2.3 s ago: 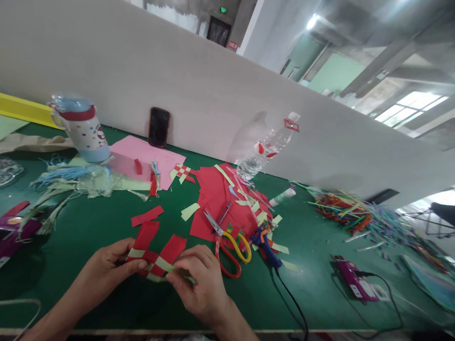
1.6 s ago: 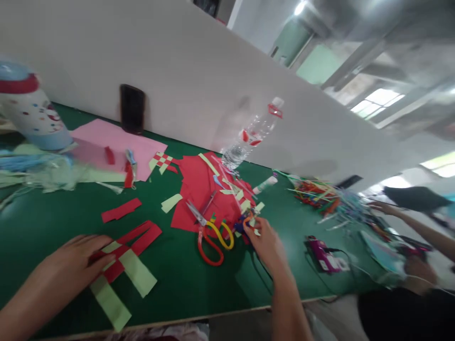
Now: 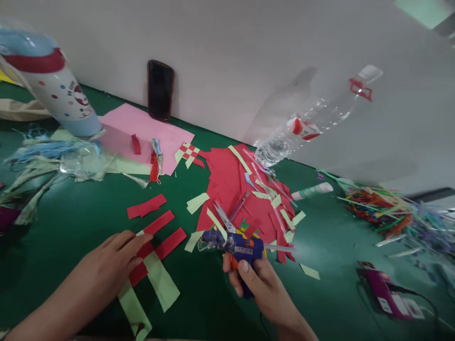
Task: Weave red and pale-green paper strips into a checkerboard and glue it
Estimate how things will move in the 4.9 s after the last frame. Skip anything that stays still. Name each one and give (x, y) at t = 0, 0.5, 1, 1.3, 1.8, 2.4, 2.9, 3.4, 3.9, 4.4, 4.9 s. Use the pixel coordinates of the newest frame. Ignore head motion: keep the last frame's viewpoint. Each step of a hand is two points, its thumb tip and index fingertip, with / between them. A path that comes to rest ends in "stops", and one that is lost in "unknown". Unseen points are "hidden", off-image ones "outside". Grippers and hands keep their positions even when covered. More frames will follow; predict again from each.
red and pale-green woven paper piece: (141, 259) (154, 285) (154, 285) (154, 285) (144, 264) (145, 259) (148, 257) (148, 253) (147, 253) (146, 256) (143, 258)
blue hot glue gun: (238, 247) (217, 258) (247, 291) (292, 309) (254, 289) (208, 244) (199, 240) (191, 232) (187, 230) (209, 220) (203, 234)
small pale-green paper scrap: (193, 241) (195, 235) (177, 257) (201, 165) (213, 160) stops
left hand: (136, 252)/(150, 237) (168, 248)/(183, 215) (190, 246)/(183, 256) (196, 191)/(202, 164) (136, 246)/(150, 239) (132, 249)/(149, 244) (138, 250)/(146, 250) (142, 249)/(147, 248) (141, 248)/(148, 248) (131, 257)/(151, 246) (130, 255)/(148, 242)
right hand: (238, 253)/(224, 268) (213, 272)/(202, 270) (229, 293)/(216, 284) (260, 293)/(239, 289) (234, 288)/(218, 287) (193, 261)/(193, 267) (189, 258)/(189, 263) (185, 249)/(188, 261) (182, 250)/(190, 260) (207, 233)/(205, 257) (201, 246)/(199, 270)

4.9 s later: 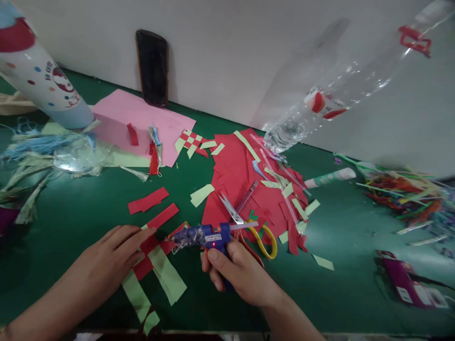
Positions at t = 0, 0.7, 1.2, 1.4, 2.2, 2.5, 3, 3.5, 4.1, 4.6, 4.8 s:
red and pale-green woven paper piece: (147, 256) (147, 256) (146, 256) (145, 256) (144, 258) (144, 257) (144, 258) (146, 259) (144, 259) (140, 263) (142, 259)
blue hot glue gun: (208, 237) (202, 237) (200, 234) (196, 233) (194, 230) (189, 228) (190, 230) (206, 230) (226, 247) (263, 254) (335, 244)
left hand: (136, 251)/(154, 237) (145, 247)/(153, 240) (145, 246)/(155, 240) (144, 246)/(153, 242) (145, 249)/(154, 244) (145, 247)/(153, 243) (145, 248)/(153, 243) (133, 252)/(158, 241) (123, 256)/(151, 238) (128, 271)/(142, 243) (136, 322)/(143, 266)
right hand: (207, 245)/(206, 268) (196, 247)/(202, 261) (194, 246)/(198, 262) (190, 245)/(195, 262) (190, 243)/(195, 256) (186, 240)/(192, 255) (184, 245)/(199, 255) (201, 238)/(207, 262) (223, 263)/(222, 281) (258, 273)/(247, 276) (318, 250)/(320, 234)

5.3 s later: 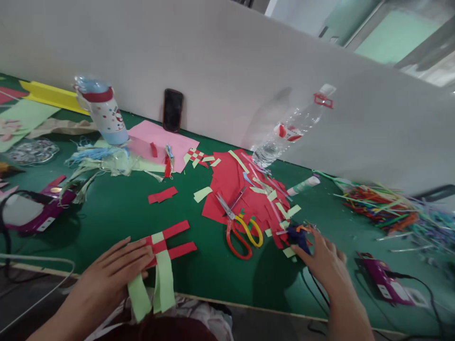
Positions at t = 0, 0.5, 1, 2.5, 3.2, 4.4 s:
red and pale-green woven paper piece: (154, 255) (166, 241) (169, 238) (158, 212) (173, 218) (152, 240)
left hand: (138, 271)/(155, 259) (160, 230)/(162, 231) (169, 233)/(172, 222) (152, 206)/(153, 211) (151, 235)/(166, 228) (151, 223)/(149, 208)
right hand: (295, 239)/(309, 228) (202, 259)/(202, 221) (184, 233)/(188, 235) (199, 227)/(204, 214) (189, 219)/(181, 219) (177, 230)/(184, 235)

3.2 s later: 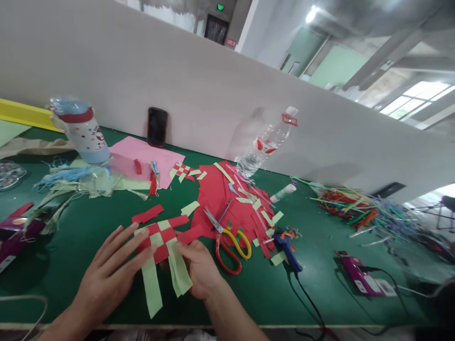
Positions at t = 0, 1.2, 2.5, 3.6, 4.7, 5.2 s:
red and pale-green woven paper piece: (158, 240) (135, 267) (163, 245) (153, 260) (141, 257) (147, 257)
left hand: (134, 261)/(151, 252) (134, 248)/(132, 230) unknown
right hand: (174, 239)/(166, 239) (162, 252)/(171, 256) (178, 258)/(181, 254) (180, 251)/(185, 247) (237, 247)/(231, 233) (233, 250)/(231, 228)

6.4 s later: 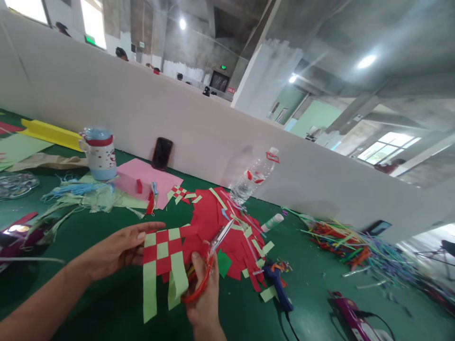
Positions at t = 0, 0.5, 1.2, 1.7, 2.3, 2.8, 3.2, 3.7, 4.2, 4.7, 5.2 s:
red and pale-green woven paper piece: (163, 251) (128, 218) (126, 228) (124, 228) (126, 230) (126, 231) (114, 206) (125, 214) (128, 215) (126, 199) (139, 194)
scissors with red and yellow handles: (209, 256) (206, 255) (180, 265) (178, 264) (177, 264) (175, 266) (179, 274) (172, 277) (173, 277) (182, 271) (166, 273)
left hand: (156, 234)/(166, 228) (136, 222)/(132, 208) (130, 237)/(131, 222) (129, 235)/(130, 220) (126, 238)/(128, 221) (128, 236)/(127, 224) (123, 217)/(122, 196) (132, 221)/(131, 204) (134, 223)/(132, 208) (135, 201)/(134, 190) (145, 190)/(147, 186)
right hand: (193, 251)/(204, 239) (196, 263)/(201, 244) (171, 278)/(169, 266) (167, 282)/(166, 263) (169, 277)/(165, 268) (165, 277)/(164, 273) (167, 297)/(167, 276) (157, 303)/(158, 274) (162, 295)/(158, 277) (170, 285)/(169, 270) (146, 306)/(157, 273)

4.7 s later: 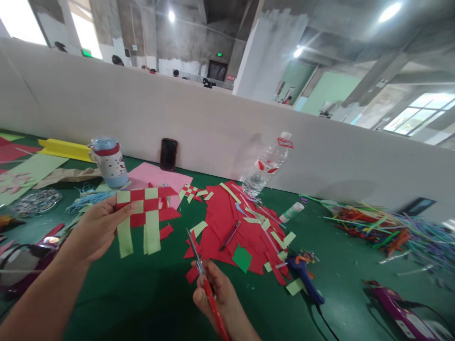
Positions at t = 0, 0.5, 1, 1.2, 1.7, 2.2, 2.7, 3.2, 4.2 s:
red and pale-green woven paper piece: (139, 207) (149, 200) (165, 210) (166, 212) (166, 213) (151, 204) (165, 216) (169, 217) (160, 233)
scissors with red and yellow handles: (203, 273) (186, 276) (184, 270) (183, 270) (182, 275) (219, 266) (204, 270) (202, 271) (236, 255)
left hand: (146, 207)/(145, 196) (154, 195)/(157, 190) (172, 209)/(173, 202) (174, 209)/(175, 203) (175, 213)/(175, 204) (158, 203)/(158, 198) (173, 219)/(172, 209) (175, 219)/(175, 210) (165, 229)/(165, 227)
right hand: (192, 288)/(189, 272) (171, 309)/(178, 275) (175, 301)/(176, 263) (173, 305)/(176, 272) (166, 306)/(183, 285) (210, 298)/(211, 256) (196, 303)/(197, 269) (194, 300)/(202, 284) (235, 256)/(233, 244)

